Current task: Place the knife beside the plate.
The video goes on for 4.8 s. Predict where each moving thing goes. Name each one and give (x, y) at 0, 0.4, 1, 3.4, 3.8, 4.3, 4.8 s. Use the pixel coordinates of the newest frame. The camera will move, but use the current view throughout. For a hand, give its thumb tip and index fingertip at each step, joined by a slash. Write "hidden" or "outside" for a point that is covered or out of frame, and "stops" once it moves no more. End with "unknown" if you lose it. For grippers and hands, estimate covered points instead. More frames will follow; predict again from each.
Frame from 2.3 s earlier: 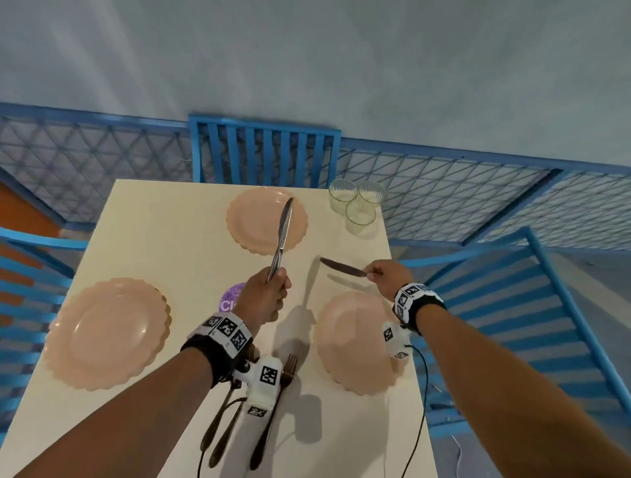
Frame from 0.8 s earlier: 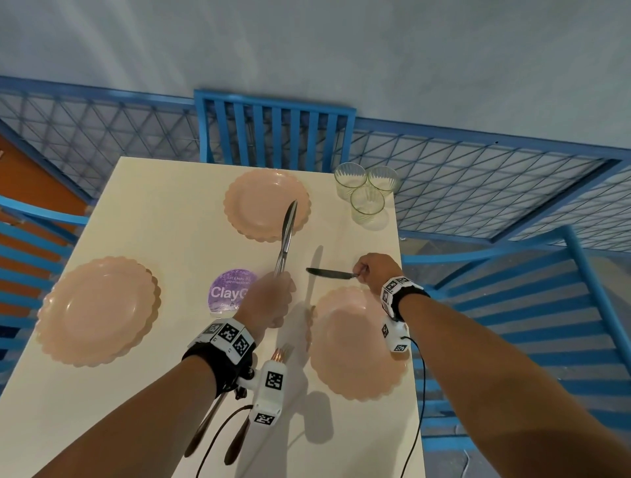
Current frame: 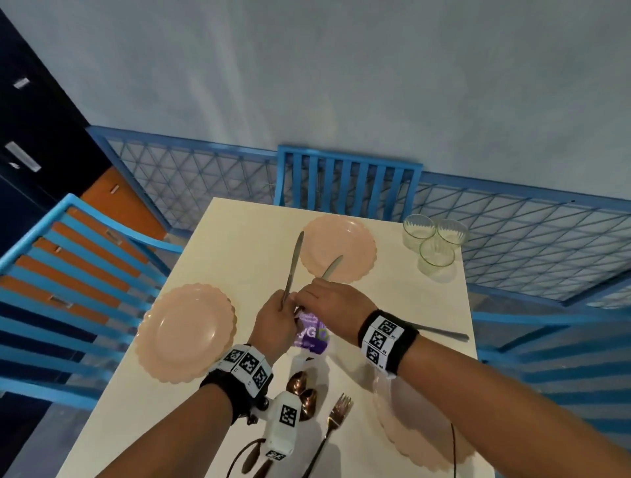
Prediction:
silver table knife: (321, 280) (290, 252) (287, 234) (283, 244) stops
silver table knife: (291, 276) (228, 230) (251, 220) hidden hidden hidden hidden
left hand: (291, 295)/(296, 310) (231, 243)/(239, 262) (248, 229)/(256, 240) unknown
right hand: (318, 312)/(301, 304) (290, 257)/(288, 257) (284, 232)/(287, 232) unknown

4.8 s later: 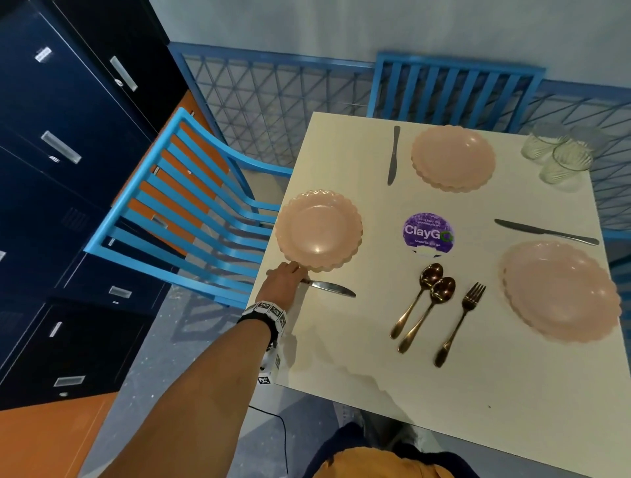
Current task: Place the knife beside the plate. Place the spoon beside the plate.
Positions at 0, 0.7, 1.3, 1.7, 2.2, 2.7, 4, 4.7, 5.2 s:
gold spoon: (429, 310) (429, 310) (429, 310) (429, 310) hidden hidden (572, 209) (547, 217) (550, 221)
gold spoon: hidden hidden hidden hidden hidden hidden (534, 189) (516, 199) (507, 200)
gold spoon: (419, 297) (419, 297) (419, 297) (419, 297) hidden hidden (529, 185) (511, 196) (502, 196)

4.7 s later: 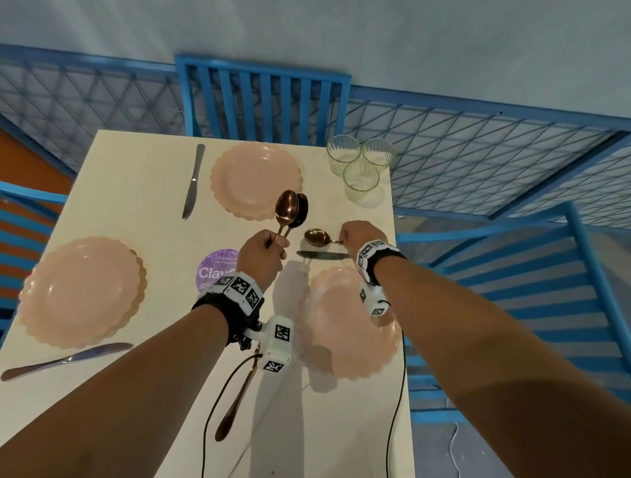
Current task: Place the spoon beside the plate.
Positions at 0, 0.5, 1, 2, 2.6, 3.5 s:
gold spoon: (284, 237) (275, 239) (247, 239) (143, 167) (164, 174) (169, 172)
gold spoon: (278, 234) (269, 235) (239, 234) (107, 165) (121, 167) (127, 176)
left hand: (276, 240)/(286, 248) (268, 243)/(278, 248) (245, 234)/(253, 243) (111, 168)/(121, 173) (121, 168)/(132, 172) (126, 175)/(137, 181)
right hand: (349, 239)/(342, 240) (353, 247)/(341, 247) (328, 227)/(320, 227) (171, 176)/(166, 175) (179, 172)/(193, 165) (188, 173)/(199, 153)

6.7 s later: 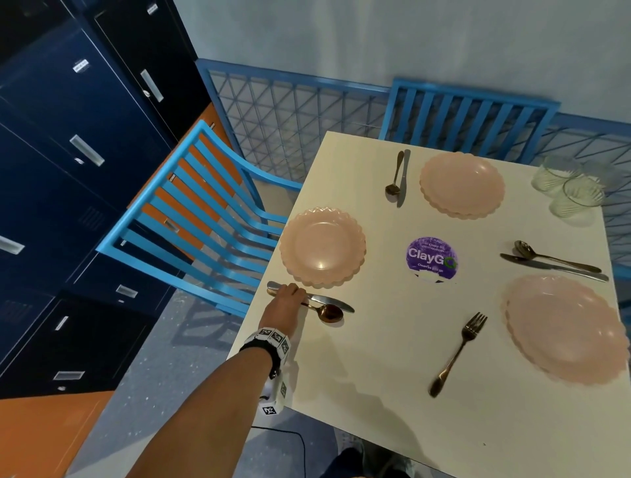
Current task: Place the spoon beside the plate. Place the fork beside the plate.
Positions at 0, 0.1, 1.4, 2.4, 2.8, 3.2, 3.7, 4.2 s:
gold fork: hidden hidden (495, 356) (595, 382) (605, 414) (605, 411) (603, 408) outside
gold fork: hidden hidden (464, 346) (503, 292) (514, 295) (512, 302) (501, 298) (515, 302)
gold fork: hidden hidden (469, 347) (510, 294) (522, 297) (520, 304) (508, 300) (491, 281)
left hand: (290, 312)/(303, 306) (289, 313)/(304, 306) (470, 350)/(463, 353) (505, 300)/(511, 298) (518, 297)/(525, 296) (520, 304)/(522, 306) (514, 302)/(511, 302) (485, 285)/(488, 287)

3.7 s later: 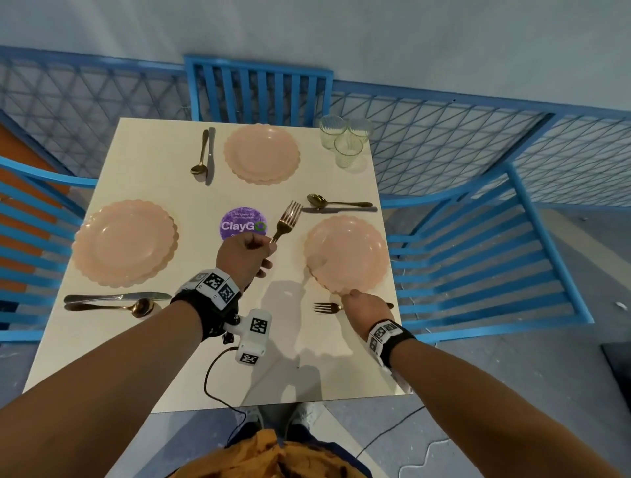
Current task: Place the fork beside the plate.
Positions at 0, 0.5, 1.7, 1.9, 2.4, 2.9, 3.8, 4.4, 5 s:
gold fork: (350, 306) (379, 302) stops
gold fork: (268, 246) (270, 246) (308, 156) stops
gold fork: (268, 246) (249, 235) (259, 139) (259, 146) (250, 152) (205, 158) (146, 193) stops
left hand: (272, 247)/(271, 248) (241, 239)/(245, 240) (261, 134)/(261, 134) (260, 143)/(260, 142) (250, 150)/(250, 149) (207, 152)/(207, 153) (143, 191)/(142, 191) (153, 198)/(145, 197) (140, 168)/(153, 155)
right hand: (356, 305)/(349, 303) (261, 265)/(254, 260) (307, 153)/(310, 144) (309, 151)/(308, 148) (304, 153)/(306, 152) (304, 150)/(302, 149) (236, 132)/(216, 167) (217, 138)/(214, 163) unknown

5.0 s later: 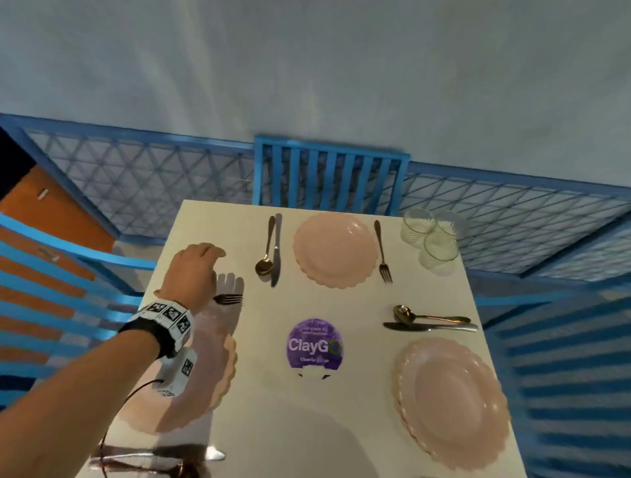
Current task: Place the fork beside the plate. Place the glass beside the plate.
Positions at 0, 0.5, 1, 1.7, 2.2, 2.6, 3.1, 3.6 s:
clear ribbed glass: (416, 227) (416, 227) (415, 225) (395, 230) (293, 290) (286, 304) stops
clear ribbed glass: (438, 250) (438, 250) (438, 250) (448, 255) (376, 301) (360, 308) stops
left hand: (204, 276)/(220, 259) (403, 248)/(395, 229) (424, 244)/(405, 215) (410, 249)/(395, 221) (309, 311)/(289, 276) (304, 323)/(281, 294) (307, 325)/(280, 294) (309, 329)/(272, 298)

